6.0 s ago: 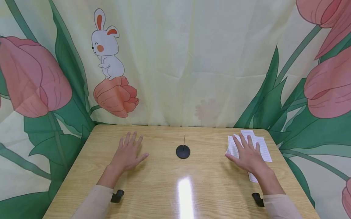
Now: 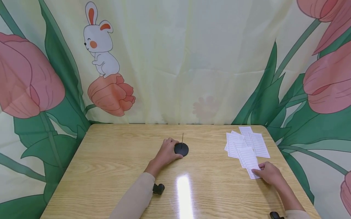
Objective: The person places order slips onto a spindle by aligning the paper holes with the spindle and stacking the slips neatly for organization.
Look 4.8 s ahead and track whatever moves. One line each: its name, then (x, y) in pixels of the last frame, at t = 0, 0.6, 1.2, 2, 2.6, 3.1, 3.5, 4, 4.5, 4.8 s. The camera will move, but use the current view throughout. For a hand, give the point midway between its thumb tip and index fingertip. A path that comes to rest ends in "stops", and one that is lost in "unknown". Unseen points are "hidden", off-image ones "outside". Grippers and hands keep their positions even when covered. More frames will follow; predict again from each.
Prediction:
white printed order slip: (250, 162) (250, 163) (251, 164) (248, 157) (242, 148) (237, 141) (227, 139) (215, 136) (208, 135) (204, 135)
left hand: (183, 150) (183, 150) (183, 150) (183, 149) (181, 144) (183, 139) (186, 132) (191, 126) (193, 127) (189, 127)
right hand: (259, 171) (260, 169) (262, 167) (262, 160) (254, 151) (248, 143) (240, 140) (229, 137) (221, 135) (217, 133)

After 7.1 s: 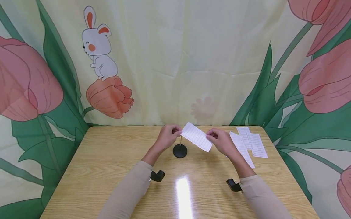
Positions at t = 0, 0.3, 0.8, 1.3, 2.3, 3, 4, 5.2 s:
white printed order slip: (197, 137) (197, 137) (196, 140) (195, 145) (194, 152) (194, 155) stops
left hand: (183, 133) (183, 133) (183, 135) (183, 138) (182, 145) (182, 147) (181, 148) (182, 151)
right hand: (209, 137) (209, 137) (208, 140) (207, 146) (205, 153) (205, 157) (223, 153) (253, 158)

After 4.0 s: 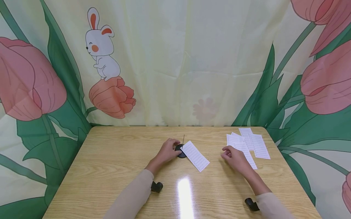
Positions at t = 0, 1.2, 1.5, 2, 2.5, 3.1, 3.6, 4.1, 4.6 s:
white printed order slip: (247, 155) (247, 155) (243, 155) (243, 156) (242, 156) (243, 155) (242, 151) (241, 146) (237, 141)
right hand: (225, 154) (255, 159) (254, 162) (254, 164) (253, 163) (257, 159) (258, 155) (255, 151) (250, 145)

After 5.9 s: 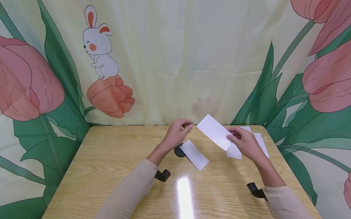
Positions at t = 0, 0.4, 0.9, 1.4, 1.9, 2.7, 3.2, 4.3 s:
white printed order slip: (216, 132) (209, 132) (204, 134) (200, 136) (199, 137) (199, 139) (198, 140) (196, 149)
left hand: (195, 125) (196, 125) (191, 126) (187, 129) (186, 131) (186, 132) (186, 134) (184, 141)
right hand: (230, 135) (223, 135) (216, 136) (212, 138) (211, 138) (211, 140) (210, 141) (207, 152)

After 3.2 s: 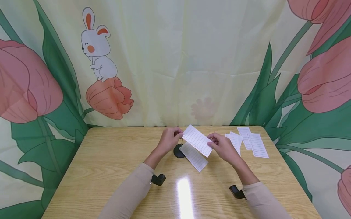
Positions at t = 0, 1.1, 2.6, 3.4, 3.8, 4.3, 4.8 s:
white printed order slip: (197, 141) (195, 150) (194, 156) stops
left hand: (185, 135) (184, 142) (182, 146) (182, 150) stops
right hand: (210, 142) (206, 153) (208, 160) (229, 159) (245, 156) (264, 149) (269, 151)

